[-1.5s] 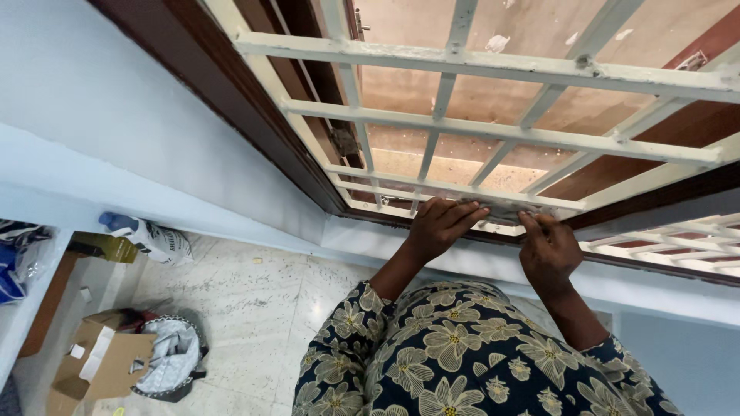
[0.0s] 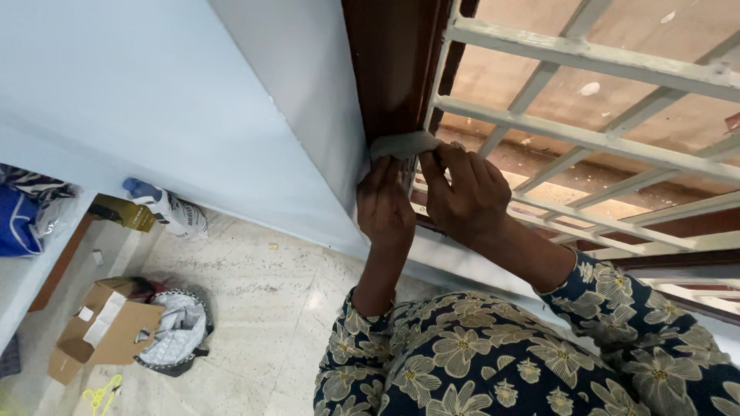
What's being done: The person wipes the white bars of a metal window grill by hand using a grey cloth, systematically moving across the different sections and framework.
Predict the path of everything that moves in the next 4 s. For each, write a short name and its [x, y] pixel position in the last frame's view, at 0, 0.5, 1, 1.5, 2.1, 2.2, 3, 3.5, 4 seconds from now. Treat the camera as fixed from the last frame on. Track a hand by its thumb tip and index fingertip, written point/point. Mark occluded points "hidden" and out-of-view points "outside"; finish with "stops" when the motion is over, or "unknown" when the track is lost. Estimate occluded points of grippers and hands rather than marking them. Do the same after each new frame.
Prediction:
grey cloth: [405, 144] [402, 174] [399, 180] [398, 188] [398, 208] [398, 209] [451, 232] [554, 253] [660, 256]
left hand: [393, 178]/[394, 162] [395, 200]/[395, 187] [392, 203]/[393, 191] [392, 210]/[392, 197] [392, 226]/[392, 214] [393, 228]/[392, 216] [438, 247]/[440, 235] [522, 266]/[542, 251] [591, 256]/[610, 252]
right hand: [420, 173]/[426, 146] [422, 201]/[420, 177] [415, 210]/[416, 186] [416, 214]/[413, 194] [419, 222]/[416, 209] [420, 222]/[416, 211] [469, 247]/[462, 235] [571, 275]/[565, 262] [694, 277]/[695, 267]

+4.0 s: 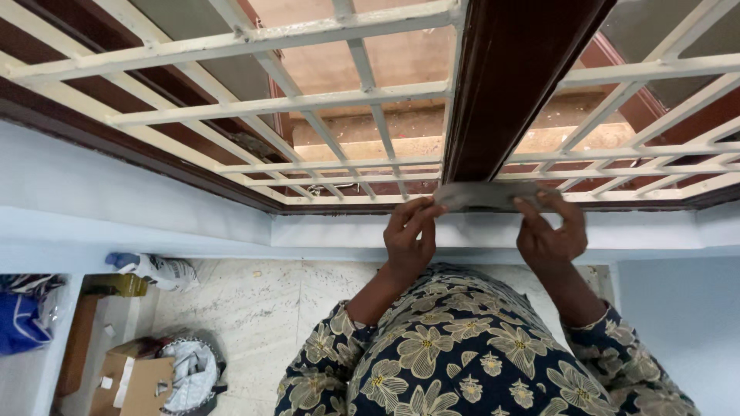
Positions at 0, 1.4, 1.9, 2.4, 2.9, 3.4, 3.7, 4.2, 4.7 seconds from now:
grey cloth: [488, 195] [443, 199] [440, 203] [439, 204] [405, 205] [362, 209] [323, 209] [317, 208] [321, 190]
left hand: [431, 213]/[441, 205] [433, 227]/[432, 205] [434, 236]/[426, 207] [437, 232]/[428, 205] [399, 231]/[395, 207] [355, 232]/[352, 209] [327, 234]/[315, 212] [325, 231]/[305, 208] [326, 220]/[307, 197]
right hand: [528, 206]/[518, 197] [454, 230]/[450, 205] [457, 231]/[452, 207] [452, 236]/[442, 210] [429, 232]/[413, 210] [387, 228]/[372, 209] [352, 224]/[335, 207] [343, 224]/[328, 206] [329, 218]/[321, 194]

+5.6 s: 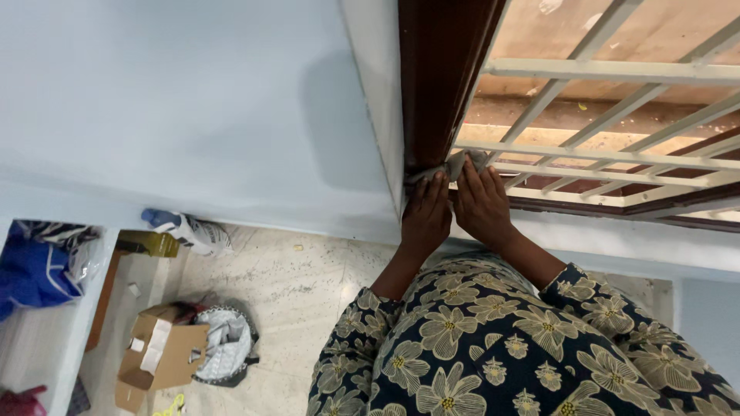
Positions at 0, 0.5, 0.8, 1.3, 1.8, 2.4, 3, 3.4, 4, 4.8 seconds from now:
grey cloth: [451, 166] [412, 157] [373, 106] [396, 146] [403, 170] [405, 186] [404, 143] [420, 139] [425, 152] [440, 144]
left hand: [444, 203]/[445, 178] [427, 187]/[400, 163] [377, 153]/[351, 125] [401, 180]/[381, 158] [406, 195]/[390, 177] [418, 210]/[396, 192] [421, 181]/[405, 156] [410, 159]/[414, 150] [419, 161]/[418, 144] [424, 158]/[432, 142]
right hand: [457, 194]/[461, 169] [430, 188]/[423, 161] [388, 152]/[379, 120] [403, 183]/[397, 157] [423, 206]/[407, 185] [437, 213]/[418, 193] [428, 181]/[415, 153] [441, 161]/[431, 139] [459, 165]/[436, 138] [451, 172]/[437, 155]

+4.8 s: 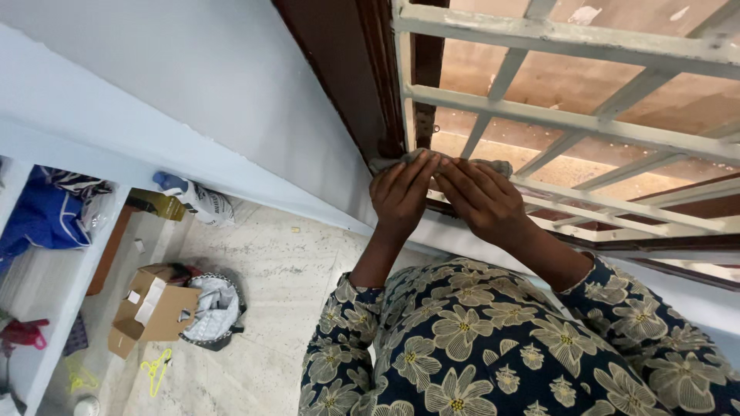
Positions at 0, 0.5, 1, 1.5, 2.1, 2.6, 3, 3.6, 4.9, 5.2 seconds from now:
grey cloth: [442, 161] [489, 170] [626, 193] [663, 216] [561, 205] [408, 177] [430, 179] [561, 201] [583, 203] [496, 185]
left hand: [426, 172]/[435, 157] [476, 180]/[487, 171] [602, 208]/[631, 196] [643, 232]/[679, 220] [546, 218]/[568, 205] [391, 186]/[401, 174] [414, 192]/[421, 181] [537, 217]/[554, 211] [553, 222]/[577, 206] [466, 204]/[482, 186]
right hand: [450, 190]/[438, 171] [504, 201]/[494, 184] [634, 215]/[623, 207] [651, 243]/[646, 242] [573, 226]/[565, 218] [430, 207]/[418, 186] [446, 207]/[433, 186] [586, 226]/[577, 215] [593, 222]/[594, 211] [519, 209]/[510, 193]

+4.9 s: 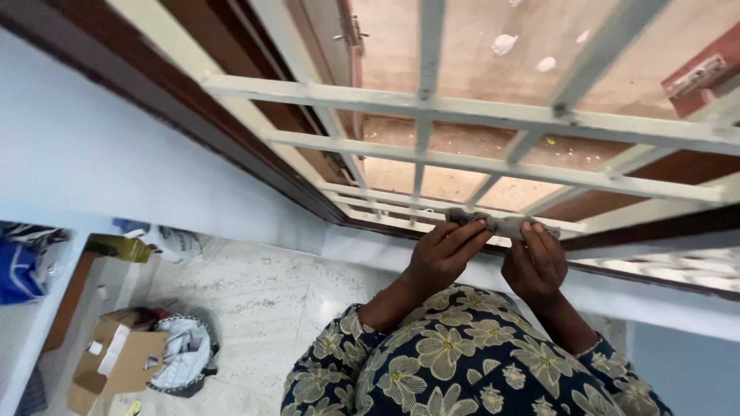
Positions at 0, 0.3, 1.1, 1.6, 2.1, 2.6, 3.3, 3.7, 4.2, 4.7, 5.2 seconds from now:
grey cloth: [502, 225] [421, 211] [362, 194] [351, 176] [373, 204] [402, 224] [413, 228] [413, 231] [426, 239] [452, 237] [460, 231]
left hand: [473, 244]/[490, 229] [396, 229]/[406, 212] [341, 207]/[342, 195] [347, 215]/[340, 188] [380, 236]/[368, 212] [396, 255]/[395, 235] [406, 257]/[397, 236] [406, 256]/[400, 232] [413, 264]/[414, 241] [436, 263]/[440, 236] [451, 274]/[460, 258]
right hand: [518, 243]/[516, 233] [445, 233]/[435, 218] [392, 218]/[377, 201] [355, 218]/[358, 187] [375, 240]/[375, 214] [413, 258]/[404, 231] [430, 264]/[422, 239] [434, 266]/[425, 241] [446, 268]/[440, 249] [464, 271]/[459, 252] [470, 270]/[473, 243]

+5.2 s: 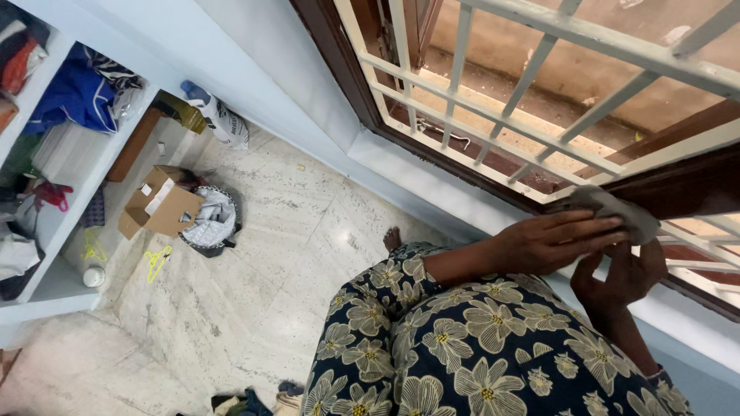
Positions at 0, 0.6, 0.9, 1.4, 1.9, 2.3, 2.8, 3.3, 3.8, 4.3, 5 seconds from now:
grey cloth: [613, 209] [621, 191] [620, 182] [563, 159] [501, 114] [508, 120] [519, 130] [548, 121] [601, 148] [711, 185] [525, 102]
left hand: [584, 252]/[617, 238] [584, 234]/[617, 217] [577, 203]/[607, 180] [508, 177]/[532, 157] [415, 158]/[413, 148] [283, 126]/[260, 104] [449, 201]/[455, 185] [543, 180]/[548, 130] [573, 166]/[606, 152] [685, 214]/[728, 204] [501, 117]/[521, 101]
right hand: [596, 253]/[619, 227] [606, 242]/[635, 215] [590, 233]/[625, 208] [565, 205]/[582, 176] [525, 143]/[537, 126] [541, 131]/[538, 127] [539, 133]/[549, 117] [565, 139]/[565, 127] [622, 168]/[619, 161] [731, 227]/[734, 214] [535, 130]/[534, 106]

